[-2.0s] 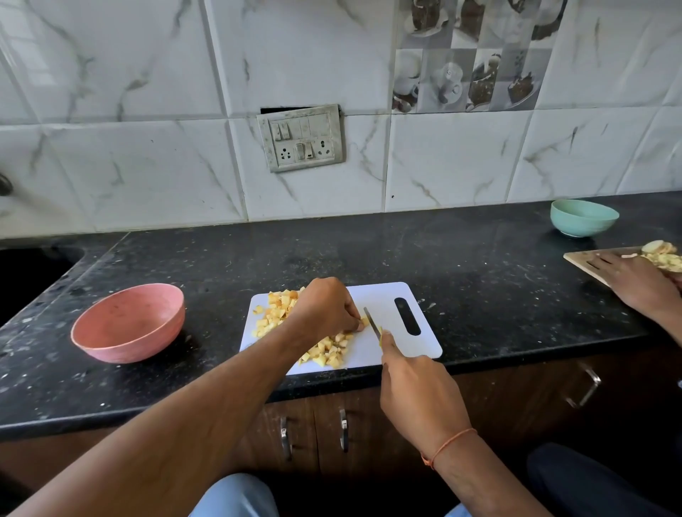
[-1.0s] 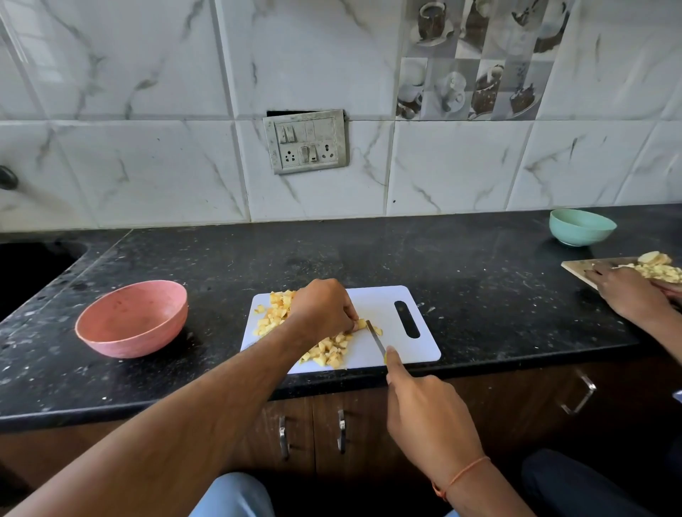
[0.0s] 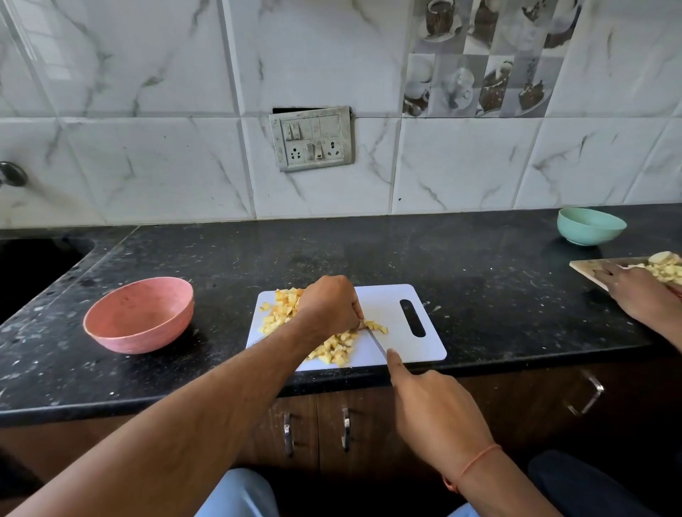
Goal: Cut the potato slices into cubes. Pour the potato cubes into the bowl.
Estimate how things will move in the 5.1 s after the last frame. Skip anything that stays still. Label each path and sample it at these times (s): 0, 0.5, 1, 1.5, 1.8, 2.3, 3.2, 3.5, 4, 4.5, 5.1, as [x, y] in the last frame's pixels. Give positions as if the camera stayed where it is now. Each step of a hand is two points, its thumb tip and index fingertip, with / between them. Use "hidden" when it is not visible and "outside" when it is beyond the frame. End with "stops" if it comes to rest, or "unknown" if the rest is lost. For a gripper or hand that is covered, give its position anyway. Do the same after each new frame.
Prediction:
yellow-handled knife: [385, 353] [436, 294] [444, 294] [443, 294] [441, 299] [442, 293] [442, 295] [446, 304] stops
white plastic cutting board: [347, 326] [347, 326] [347, 326] [347, 326] [347, 326] [347, 326] [344, 319] [344, 314] [282, 233] [198, 228] [326, 228]
pink bowl: [140, 314] [140, 314] [140, 314] [140, 314] [140, 314] [140, 314] [140, 314] [140, 314] [140, 314] [135, 315] [339, 290]
pile of potato cubes: [311, 330] [311, 330] [311, 330] [311, 330] [311, 330] [311, 330] [310, 315] [311, 307] [240, 232] [158, 230] [295, 231]
left hand: [354, 318]/[357, 317] [353, 321]/[363, 320] [378, 298]/[367, 298] [361, 311]/[361, 308] [345, 286]/[357, 289] [275, 295]/[263, 307] [243, 298]/[248, 320] [255, 298]/[269, 304] [184, 244]/[195, 239] [97, 236]/[114, 239] [247, 240]/[266, 239]
right hand: [403, 383]/[390, 334] [446, 306]/[440, 286] [455, 304]/[449, 282] [454, 304]/[448, 283] [450, 301]/[442, 287] [436, 324]/[432, 298] [432, 313]/[433, 301] [440, 315]/[434, 300] [386, 276]/[376, 268] [159, 341]/[145, 314] [370, 312]/[364, 311]

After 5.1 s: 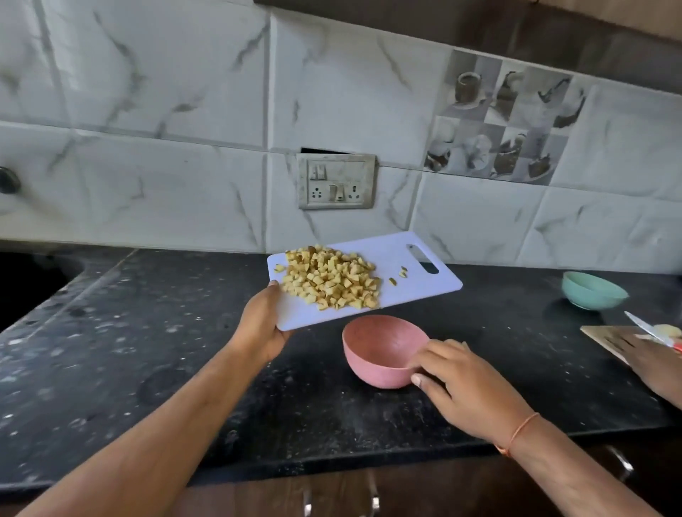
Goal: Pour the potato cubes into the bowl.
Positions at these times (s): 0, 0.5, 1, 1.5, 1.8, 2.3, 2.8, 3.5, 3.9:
white plastic cutting board: [360, 277] [378, 295] [388, 298] stops
pile of potato cubes: [330, 278] [355, 289] [376, 286] [363, 282] [358, 283] [351, 282] [372, 283] [361, 284] [396, 363]
left hand: [278, 283]/[297, 283] [310, 292]/[329, 288] [315, 290]/[338, 292] [310, 293]/[330, 290] stops
right hand: [415, 377]/[408, 375] [399, 322]/[392, 301] [309, 283]/[313, 273] [331, 306]/[333, 307] [356, 321]/[353, 316] [365, 304]/[357, 295] [322, 294]/[321, 293] [375, 316]/[371, 306] [310, 268]/[314, 245]

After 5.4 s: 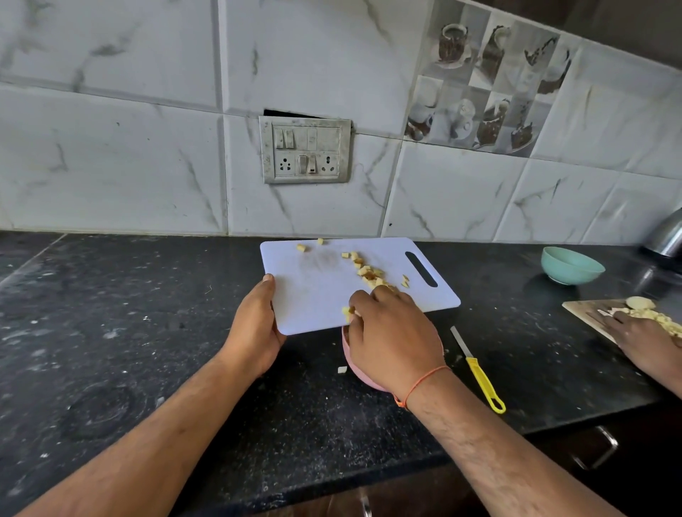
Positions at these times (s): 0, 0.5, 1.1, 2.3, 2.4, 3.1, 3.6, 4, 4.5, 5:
white plastic cutting board: [357, 282] [356, 282] [358, 281] [357, 279] [355, 278] [358, 278] [321, 266] [249, 290] [301, 314] [296, 313]
pink bowl: [382, 360] [382, 360] [382, 360] [382, 360] [382, 360] [382, 360] [382, 360] [414, 357] [323, 284] [306, 291]
pile of potato cubes: [370, 275] [384, 352] [384, 352] [384, 352] [384, 352] [384, 352] [384, 352] [404, 348] [321, 282] [303, 290]
left hand: [271, 277]/[294, 273] [271, 277]/[293, 271] [270, 275]/[294, 270] [268, 274]/[292, 270] [267, 274]/[292, 270] [268, 272]/[291, 267] [240, 270]/[258, 266] [162, 298]/[177, 284] [204, 299]/[222, 294] [201, 304]/[219, 304]
right hand: [353, 314]/[353, 302] [395, 276]/[380, 278] [405, 315]/[378, 303] [373, 318]/[335, 308] [376, 319]/[354, 325] [312, 248]/[307, 252] [422, 323]/[434, 305] [453, 337]/[439, 348] [372, 290]/[355, 291] [373, 334]/[357, 336]

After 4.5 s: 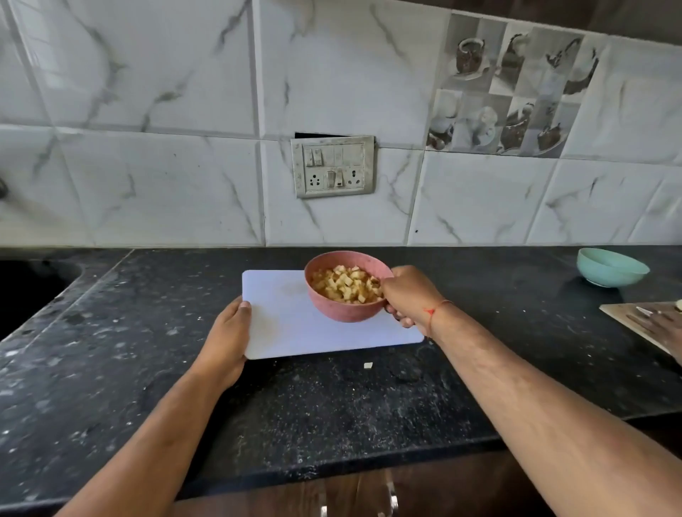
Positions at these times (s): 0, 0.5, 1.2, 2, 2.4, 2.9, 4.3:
yellow-handled knife: [505, 379] [505, 379] [505, 379] [505, 379] [505, 379] [505, 379] [429, 361]
white plastic cutting board: [330, 314] [326, 315] [329, 311] [336, 323] [344, 347] [359, 358] [376, 350]
pink bowl: [347, 286] [333, 293] [333, 293] [343, 310] [362, 336] [349, 348] [354, 341]
pile of potato cubes: [346, 285] [331, 292] [331, 292] [338, 314] [356, 342] [345, 352] [354, 343]
left hand: [247, 301]/[262, 297] [245, 306]/[259, 307] [249, 302]/[265, 303] [253, 306]/[273, 300] [253, 332]/[272, 320] [254, 362]/[255, 346] [326, 381]/[294, 349]
right hand: [394, 291]/[378, 293] [396, 332]/[381, 334] [369, 367]/[370, 366] [365, 293]/[367, 290] [398, 316]/[388, 317] [386, 322]/[380, 330] [435, 355]/[440, 351]

